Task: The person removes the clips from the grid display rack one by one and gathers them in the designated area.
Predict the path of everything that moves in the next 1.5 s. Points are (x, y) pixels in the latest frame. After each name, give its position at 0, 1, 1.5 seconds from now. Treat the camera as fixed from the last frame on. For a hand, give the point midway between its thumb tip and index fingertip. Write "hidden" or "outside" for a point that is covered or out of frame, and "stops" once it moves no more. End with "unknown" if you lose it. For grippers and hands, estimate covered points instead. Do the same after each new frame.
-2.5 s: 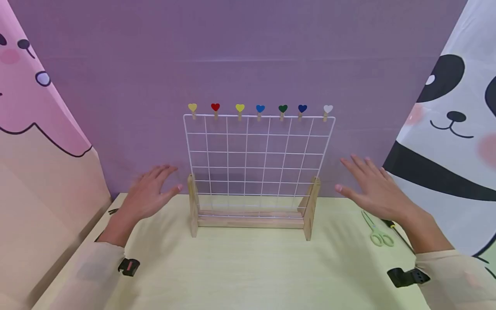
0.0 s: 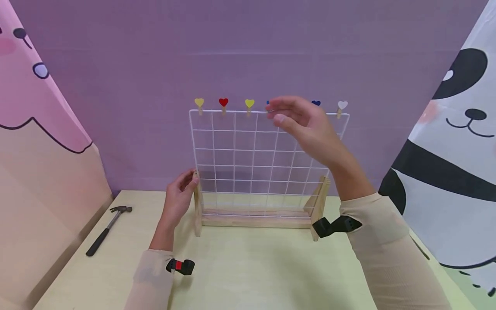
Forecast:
right hand: (281, 114) (238, 89) (221, 87)

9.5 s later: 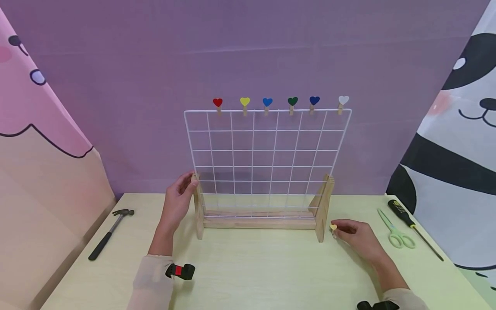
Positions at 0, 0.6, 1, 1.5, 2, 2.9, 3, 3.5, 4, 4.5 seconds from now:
right hand: (338, 224) (338, 224) (340, 221) (347, 206) (342, 191) (319, 160) (315, 156) (300, 138) (288, 120) (275, 102)

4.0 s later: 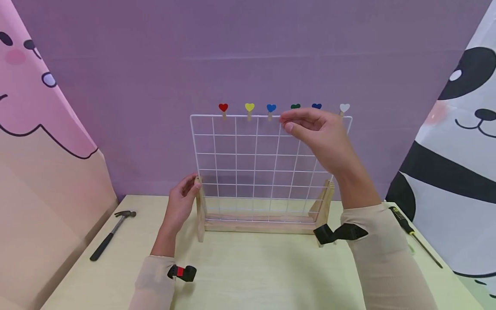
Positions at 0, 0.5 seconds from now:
right hand: (291, 125) (278, 108)

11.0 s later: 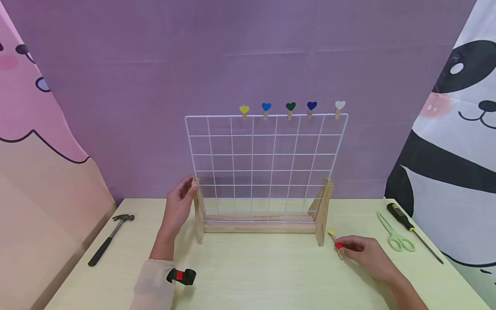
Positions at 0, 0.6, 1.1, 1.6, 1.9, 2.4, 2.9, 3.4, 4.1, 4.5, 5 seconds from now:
right hand: (342, 242) (341, 243) (343, 243) (351, 231) (354, 210) (353, 175) (340, 150) (326, 124) (302, 102) (288, 92) (269, 92)

